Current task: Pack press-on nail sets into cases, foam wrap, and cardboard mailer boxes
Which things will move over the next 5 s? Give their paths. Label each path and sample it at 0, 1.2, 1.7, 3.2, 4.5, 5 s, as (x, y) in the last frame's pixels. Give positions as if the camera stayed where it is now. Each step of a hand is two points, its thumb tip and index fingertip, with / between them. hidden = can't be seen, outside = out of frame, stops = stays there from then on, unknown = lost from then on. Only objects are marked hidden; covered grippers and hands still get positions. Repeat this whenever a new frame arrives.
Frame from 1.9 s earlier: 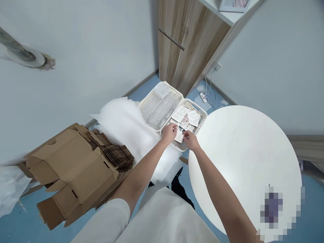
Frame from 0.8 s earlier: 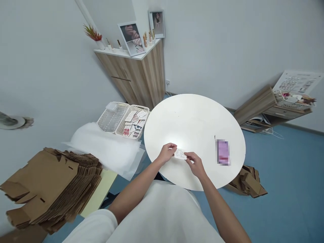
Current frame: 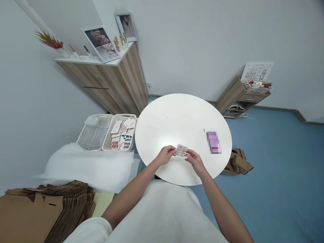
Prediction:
card of pink press-on nails: (181, 151) (188, 155) (189, 155) (147, 143) stops
left hand: (177, 151)/(178, 152) (184, 162)/(184, 148) (187, 162)/(187, 148) (144, 148)/(141, 139) (145, 150)/(143, 140) (139, 160)/(135, 152)
right hand: (187, 155)/(185, 150) (195, 158)/(194, 150) (196, 163)/(195, 149) (152, 147)/(150, 138) (149, 150)/(151, 141) (152, 153)/(154, 144)

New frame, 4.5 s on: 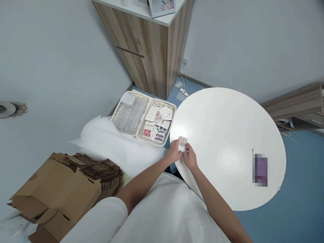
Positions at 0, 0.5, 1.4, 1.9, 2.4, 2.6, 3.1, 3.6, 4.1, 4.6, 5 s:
clear hinged plastic case: (128, 99) (128, 99) (128, 99) (128, 99) (128, 99) (128, 99) (126, 102) (131, 119) (171, 162) (217, 185) (237, 185)
left hand: (179, 152)/(179, 140) (173, 163)/(169, 152) (134, 167)/(132, 156) (127, 129)/(128, 125) (129, 126)/(127, 121) (127, 122)/(126, 117) (122, 107)/(119, 103) (121, 124)/(118, 120) (163, 167)/(164, 162) (214, 186)/(210, 180) (235, 187)/(229, 179)
right hand: (184, 153)/(186, 143) (187, 159)/(190, 148) (145, 159)/(143, 153) (142, 126)/(138, 121) (135, 125)/(135, 122) (135, 119)/(135, 115) (133, 107)/(134, 96) (138, 123)/(144, 114) (180, 165)/(186, 155) (229, 191)/(227, 185) (241, 207)/(242, 191)

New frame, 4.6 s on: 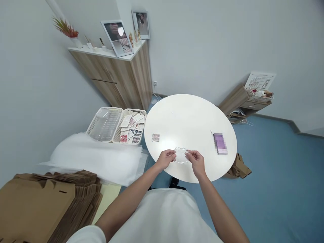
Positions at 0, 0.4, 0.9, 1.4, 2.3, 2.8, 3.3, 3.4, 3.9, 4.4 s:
clear hinged plastic case: (181, 155) (197, 152) (198, 152) (196, 152) (197, 152) (197, 151) (193, 152) (192, 152) (190, 150) (191, 148)
left hand: (178, 155)/(177, 154) (194, 152)/(192, 150) (196, 163)/(192, 144) (196, 160)/(194, 148) (198, 158)/(196, 149) (197, 159)/(192, 147) (193, 162)/(188, 148) (193, 162)/(189, 149) (188, 161)/(186, 148) (189, 159)/(185, 148)
right hand: (189, 155)/(189, 153) (202, 167)/(201, 154) (202, 162)/(201, 155) (200, 160)/(200, 153) (200, 158)/(202, 153) (202, 148)/(201, 149) (199, 150)/(197, 149) (199, 151)/(196, 149) (197, 154)/(195, 150) (196, 156)/(195, 151)

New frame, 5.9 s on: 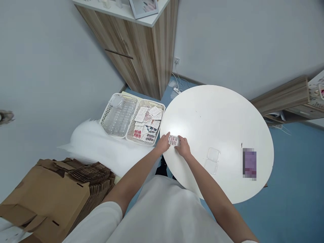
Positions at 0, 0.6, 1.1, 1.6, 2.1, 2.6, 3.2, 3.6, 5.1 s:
card of pink press-on nails: (173, 140) (173, 141) (191, 153) (211, 166) (210, 166) (211, 165) (211, 165) (212, 168) (227, 174)
clear hinged plastic case: (212, 161) (212, 161) (212, 161) (212, 161) (212, 161) (212, 161) (212, 161) (214, 164) (228, 174)
left hand: (169, 145)/(170, 133) (169, 145)/(171, 135) (185, 157)/(188, 145) (205, 171)/(209, 160) (205, 171)/(209, 161) (205, 170)/(208, 159) (204, 164)/(202, 155) (209, 165)/(208, 161) (221, 167)/(220, 164)
right hand: (177, 146)/(179, 136) (177, 147)/(178, 137) (194, 160)/(196, 148) (214, 174)/(215, 161) (213, 174)/(214, 161) (213, 173)/(214, 160) (216, 173)/(217, 160) (217, 174)/(217, 164) (238, 175)/(231, 164)

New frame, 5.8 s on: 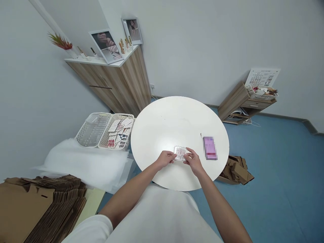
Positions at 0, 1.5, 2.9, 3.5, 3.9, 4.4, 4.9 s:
card of pink press-on nails: (180, 154) (151, 147) (140, 136) stops
clear hinged plastic case: (180, 154) (151, 147) (140, 136) stops
white foam wrap sheet: (85, 162) (85, 162) (85, 162) (85, 162) (80, 164) (74, 168) (73, 168)
left hand: (177, 155)/(176, 158) (147, 151)/(147, 144) (136, 157)/(131, 148) (110, 177)/(104, 173) (105, 178)/(99, 174) (103, 177)/(100, 174) (102, 175)/(99, 171)
right hand: (185, 155)/(186, 148) (151, 153)/(157, 143) (141, 155)/(142, 149) (118, 174)/(118, 166) (108, 171)/(109, 158) (103, 164)/(104, 164) (105, 159)/(100, 160)

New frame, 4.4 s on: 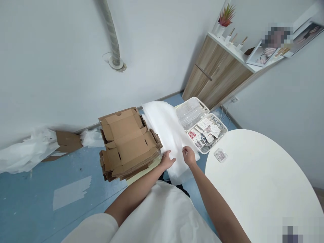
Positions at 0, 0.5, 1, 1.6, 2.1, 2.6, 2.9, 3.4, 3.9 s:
white foam wrap sheet: (167, 135) (171, 138) (184, 143) (246, 202) (251, 205) (265, 213) (271, 209) (274, 210) (277, 212)
left hand: (175, 159)/(171, 151) (176, 157)/(173, 150) (196, 167)/(190, 156) (230, 203)/(228, 189) (227, 205)/(231, 195) (224, 204)/(230, 197) (225, 204)/(231, 194) (228, 210)/(234, 199) (227, 212)/(231, 199)
right hand: (184, 151)/(183, 150) (194, 154)/(189, 149) (227, 177)/(227, 167) (263, 225)/(267, 220) (244, 213)/(243, 201) unknown

